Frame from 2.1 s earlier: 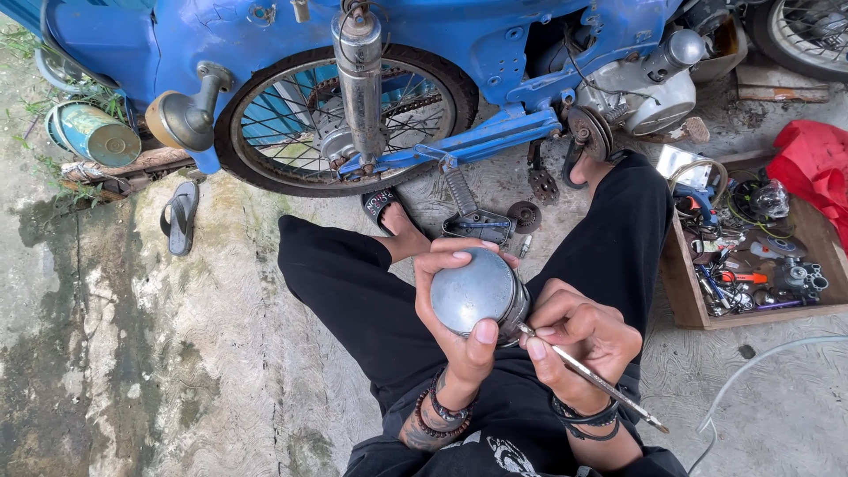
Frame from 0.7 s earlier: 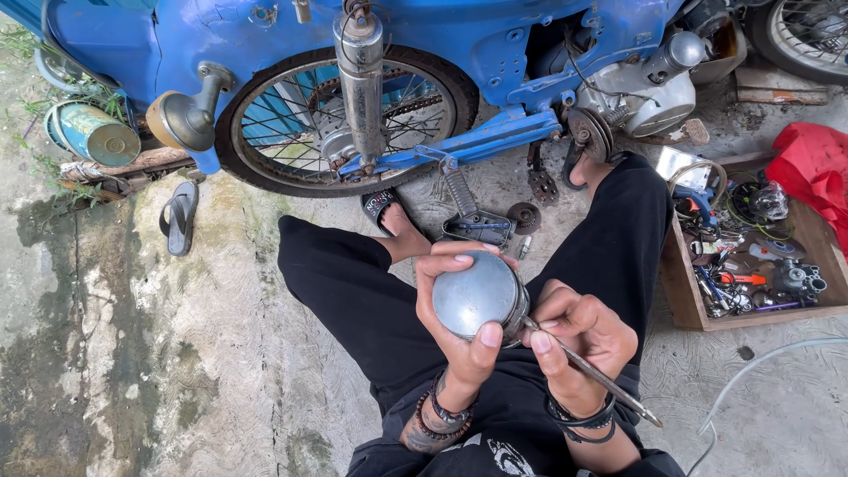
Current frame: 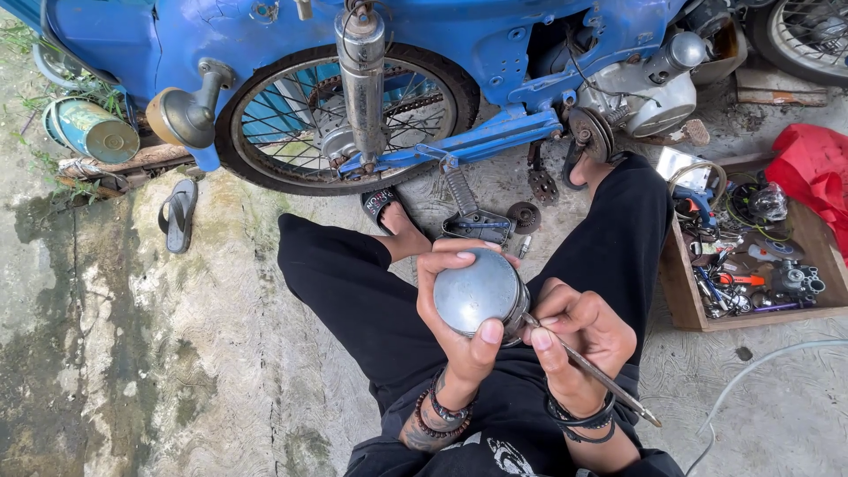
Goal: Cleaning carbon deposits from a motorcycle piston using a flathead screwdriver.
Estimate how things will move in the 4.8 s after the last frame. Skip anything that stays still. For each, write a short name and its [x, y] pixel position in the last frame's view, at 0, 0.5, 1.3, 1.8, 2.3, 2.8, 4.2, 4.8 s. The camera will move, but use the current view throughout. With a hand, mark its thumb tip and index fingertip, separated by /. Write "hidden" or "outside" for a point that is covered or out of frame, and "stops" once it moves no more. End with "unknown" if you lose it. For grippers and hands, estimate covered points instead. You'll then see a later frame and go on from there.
flathead screwdriver shaft: [594, 371] [600, 372] [588, 386] [587, 382] [586, 386] stops
right hand: [535, 335]/[557, 337] [544, 336]/[563, 335] [534, 344]/[558, 355] [534, 338]/[557, 349] [531, 343]/[557, 354] [534, 338]/[559, 350] [529, 347]/[555, 359] [531, 347]/[556, 358]

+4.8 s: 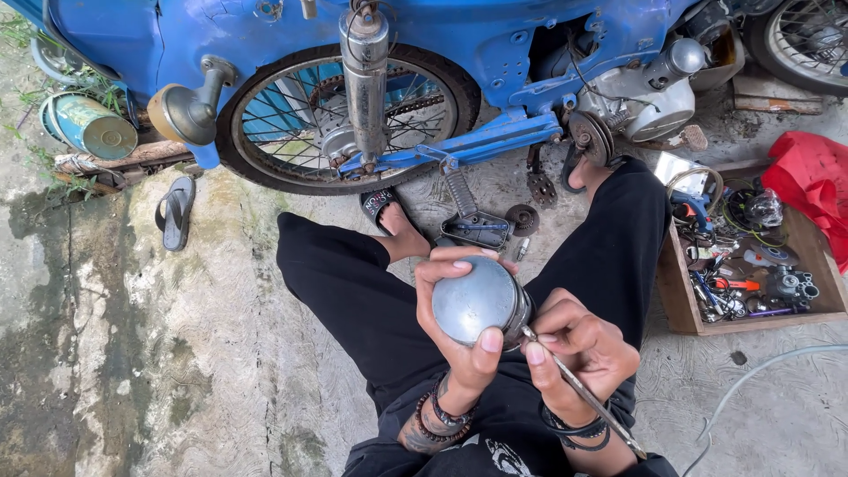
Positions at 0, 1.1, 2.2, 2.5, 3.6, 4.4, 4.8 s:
silver metal piston: [480, 302] [480, 297] [482, 301] [482, 297] [483, 292] [469, 254] [457, 246]
flathead screwdriver shaft: [586, 392] [587, 386] [588, 387] [590, 385] [589, 377] [566, 297] [572, 282]
left hand: [499, 329]/[468, 268] [499, 319]/[469, 260] [502, 324]/[470, 263] [501, 319]/[471, 261] [499, 313]/[469, 255] [504, 260]/[462, 223] [483, 247]/[454, 216]
right hand: [532, 349]/[557, 361] [531, 344]/[556, 356] [534, 343]/[558, 355] [531, 340]/[559, 354] [535, 339]/[558, 345] [510, 246]/[517, 247] [532, 241]/[515, 234]

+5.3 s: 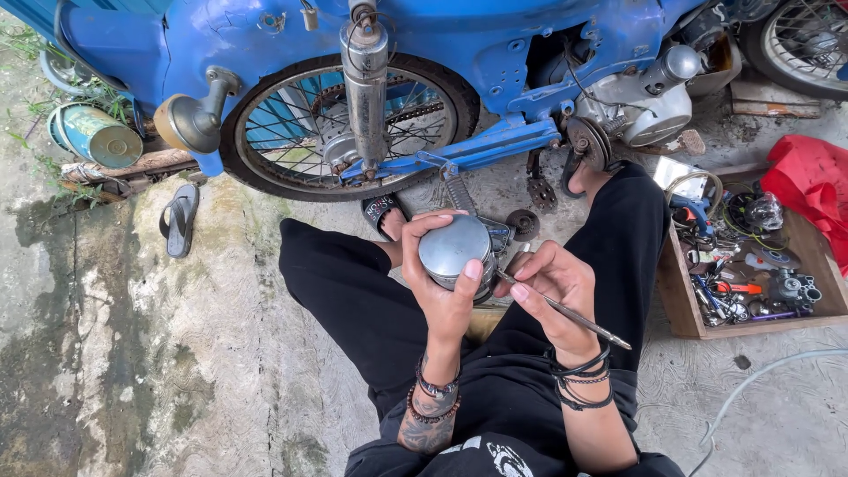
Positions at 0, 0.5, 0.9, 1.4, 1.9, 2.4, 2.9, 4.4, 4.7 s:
silver metal piston: [458, 254] [466, 257] [468, 256] [473, 270] [482, 288] [484, 303] [483, 304] [484, 296] [484, 292]
flathead screwdriver shaft: [564, 310] [569, 303] [570, 302] [578, 330] [590, 357] [597, 376] [593, 374] [596, 375] [593, 367]
left hand: [480, 258]/[454, 224] [495, 268]/[463, 231] [497, 266]/[465, 228] [500, 285]/[466, 239] [509, 310]/[474, 257] [511, 330]/[475, 270] [509, 331]/[473, 270] [506, 321]/[472, 263] [506, 314]/[471, 260]
right hand: [514, 288]/[520, 282] [523, 287]/[534, 287] [525, 287]/[536, 286] [532, 301]/[540, 299] [536, 326]/[552, 327] [540, 344]/[559, 349] [541, 343]/[561, 345] [535, 341]/[559, 350] [534, 334]/[555, 342]

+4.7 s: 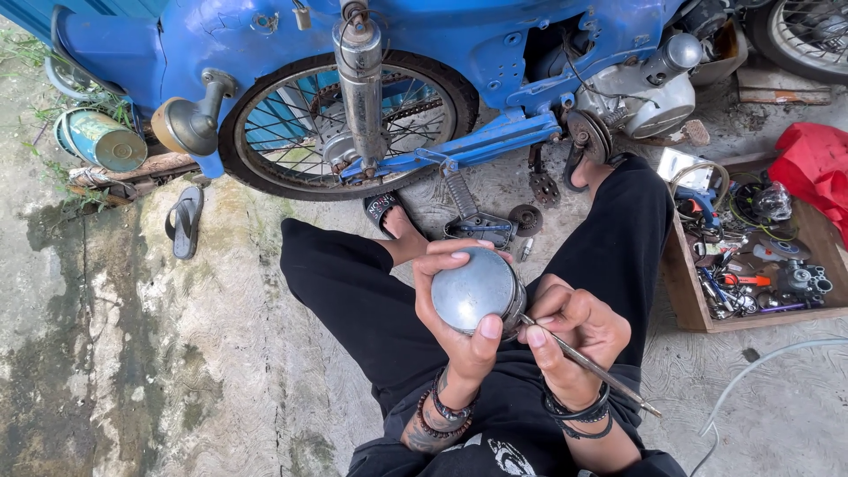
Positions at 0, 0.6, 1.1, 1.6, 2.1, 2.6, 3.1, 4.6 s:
silver metal piston: [477, 291] [472, 295] [469, 302] [473, 296] [473, 307] [474, 308] [488, 284] [485, 310]
flathead screwdriver shaft: [591, 364] [588, 371] [591, 377] [589, 368] [593, 378] [594, 380] [600, 383] [606, 377]
left hand: [499, 313]/[465, 259] [501, 316]/[457, 265] [496, 324]/[455, 273] [497, 318]/[457, 265] [503, 331]/[454, 278] [500, 332]/[453, 279] [457, 282]/[470, 228] [512, 341]/[469, 281]
right hand: [531, 332]/[553, 340] [526, 332]/[551, 341] [523, 341]/[558, 353] [533, 334]/[556, 342] [529, 342]/[559, 352] [528, 346]/[561, 357] [539, 349]/[559, 348] [543, 341]/[571, 351]

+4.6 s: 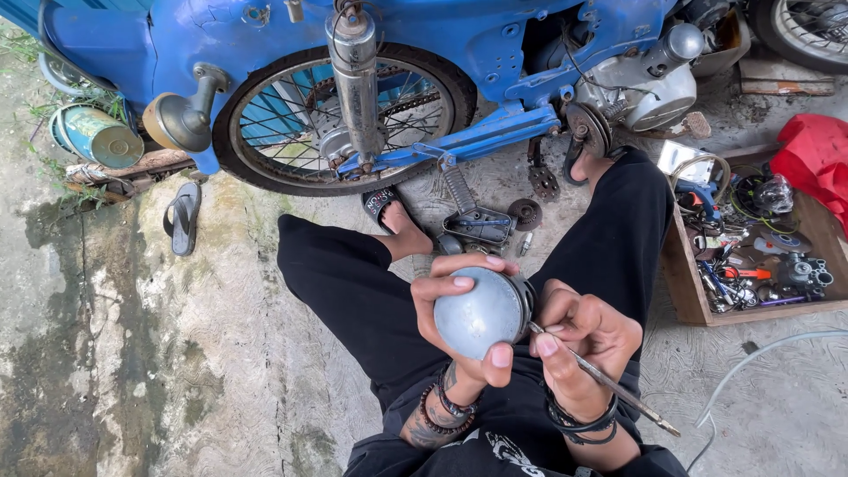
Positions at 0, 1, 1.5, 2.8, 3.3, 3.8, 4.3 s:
silver metal piston: [482, 311] [477, 322] [479, 325] [464, 327] [464, 329] [469, 331] [472, 335]
flathead screwdriver shaft: [604, 379] [598, 395] [598, 397] [577, 389] [577, 397] [579, 385] [586, 401]
left hand: [510, 342]/[466, 282] [482, 366]/[451, 300] [491, 372]/[452, 304] [486, 370]/[435, 310] [483, 371]/[436, 310] [492, 370]/[443, 312] [491, 378]/[445, 317]
right hand: [541, 342]/[569, 352] [533, 358]/[561, 350] [534, 359]/[560, 368] [520, 355]/[551, 372] [520, 361]/[552, 376] [527, 350]/[555, 365] [526, 365]/[565, 379]

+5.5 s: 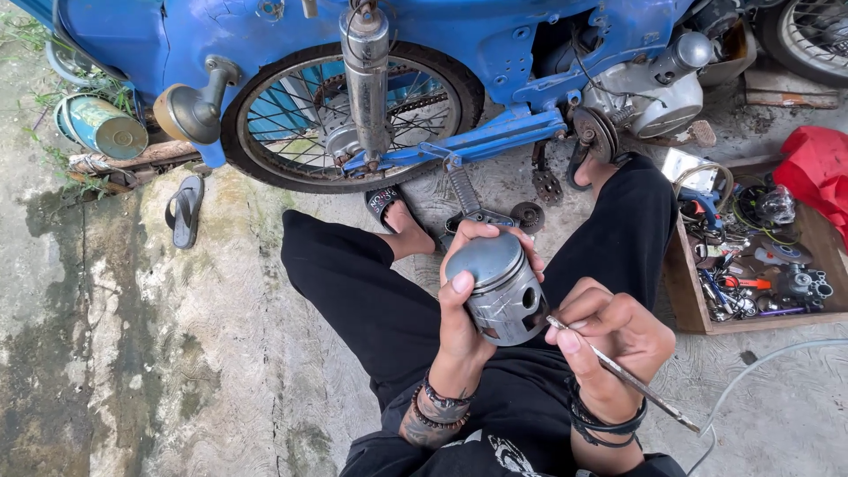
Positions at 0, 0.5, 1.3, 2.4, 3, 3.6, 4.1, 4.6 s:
flathead screwdriver shaft: [623, 374] [620, 379] [622, 385] [605, 372] [600, 376] [596, 375] [600, 371] [603, 365]
left hand: [470, 276]/[493, 237] [471, 273]/[496, 234] [476, 277]/[508, 234] [516, 314]/[494, 250] [515, 313]/[488, 255] stops
right hand: [563, 335]/[584, 339] [566, 350]/[585, 348] [577, 357]/[592, 354] [543, 333]/[566, 333] [537, 335]/[564, 348] [531, 337]/[560, 353] [537, 334]/[563, 349] [537, 334]/[563, 341]

